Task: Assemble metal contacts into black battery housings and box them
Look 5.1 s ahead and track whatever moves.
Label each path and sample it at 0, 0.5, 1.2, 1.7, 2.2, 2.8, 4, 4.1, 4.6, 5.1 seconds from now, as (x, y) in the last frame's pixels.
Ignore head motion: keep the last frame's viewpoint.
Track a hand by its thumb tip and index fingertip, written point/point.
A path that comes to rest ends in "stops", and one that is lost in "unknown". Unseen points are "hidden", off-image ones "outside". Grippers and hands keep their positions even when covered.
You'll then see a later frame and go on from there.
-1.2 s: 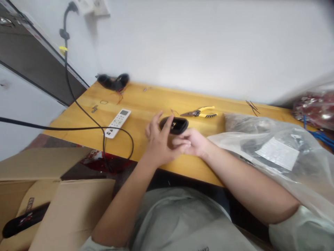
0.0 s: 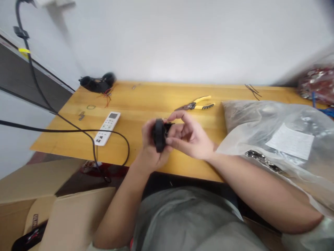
black battery housing: (161, 135) (172, 145) (167, 133) (160, 138) (164, 139) (163, 138) (170, 140) (152, 128) (154, 141) (156, 140)
left hand: (172, 149)/(154, 121) (172, 146)/(165, 125) (170, 147)/(162, 122) (174, 156)/(170, 130) (181, 153)/(174, 133) (170, 162)/(165, 125) (175, 151)/(168, 125) (167, 144)/(160, 122) (147, 128)/(166, 137) (150, 128)/(168, 136)
right hand: (166, 142)/(169, 124) (170, 138)/(173, 140) (164, 138)/(176, 144) (167, 141)/(171, 145) (171, 143)/(178, 145) (170, 142)/(172, 143) (170, 135)/(178, 143) (174, 134)/(181, 144) (169, 138)/(165, 140) (166, 143)/(163, 144)

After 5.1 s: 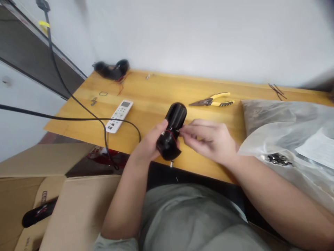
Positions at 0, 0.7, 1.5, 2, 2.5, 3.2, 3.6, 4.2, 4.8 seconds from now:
black battery housing: (172, 131) (174, 132) (180, 136) (189, 145) (186, 148) (189, 152) (188, 150) (187, 145) (177, 147)
left hand: (167, 118)/(183, 129) (169, 122)/(185, 128) (191, 149)/(190, 122) (192, 157)/(196, 126) (191, 179)/(189, 131) (195, 178)/(196, 137) (195, 173)/(196, 137) (195, 166)/(191, 130) (192, 165)/(186, 132)
right hand: (183, 136)/(179, 136) (185, 135)/(179, 134) (191, 133)/(188, 141) (189, 142)/(196, 151) (185, 149)/(187, 155) (193, 149)/(206, 160) (193, 149)/(207, 159) (188, 140)/(193, 143) (182, 141)/(181, 128)

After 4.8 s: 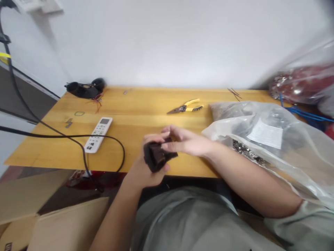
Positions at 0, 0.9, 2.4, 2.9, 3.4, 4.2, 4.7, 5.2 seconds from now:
black battery housing: (158, 155) (161, 154) (160, 157) (158, 160) (162, 161) (159, 160) (153, 143) (156, 136)
right hand: (161, 149)/(161, 137) (162, 154)/(162, 152) (164, 155)/(161, 157) (163, 157)/(161, 158) (164, 158)/(161, 162) (159, 162)/(159, 131) (189, 163)/(189, 141) unknown

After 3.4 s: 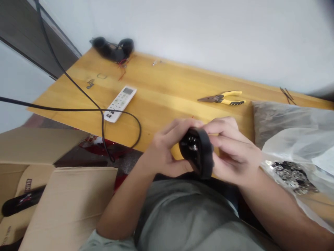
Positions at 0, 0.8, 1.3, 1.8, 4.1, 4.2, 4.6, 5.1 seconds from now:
black battery housing: (197, 151) (193, 149) (185, 128) (183, 121) (181, 126) (181, 125) (179, 124) (181, 120)
small metal contact: hidden hidden hidden hidden hidden (291, 150) (190, 99) (192, 99)
left hand: (205, 172)/(202, 127) (204, 179)/(207, 128) (198, 148)/(187, 122) (190, 124)/(179, 114) (188, 131)/(178, 120) (188, 130)/(178, 119) (188, 129)/(176, 117) (189, 121)/(176, 113)
right hand: (200, 149)/(198, 153) (193, 152)/(194, 115) (232, 164)/(238, 137) unknown

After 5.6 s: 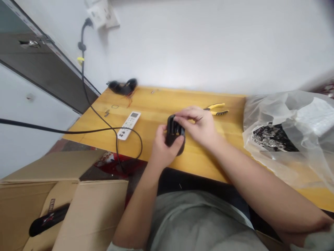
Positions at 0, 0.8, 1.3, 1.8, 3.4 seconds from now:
black battery housing: (175, 135) (189, 154) (192, 155) (192, 156) (180, 145)
small metal contact: (174, 117) (176, 135) (178, 136) (179, 136) hidden
left hand: (182, 136)/(172, 130) (175, 135)/(174, 145) (177, 137)/(180, 145) (176, 139)/(176, 148) (171, 132)/(174, 128)
right hand: (175, 119)/(174, 117) (178, 139)/(175, 137) (180, 141)/(181, 137) (185, 139)/(183, 138) (181, 126)/(186, 128)

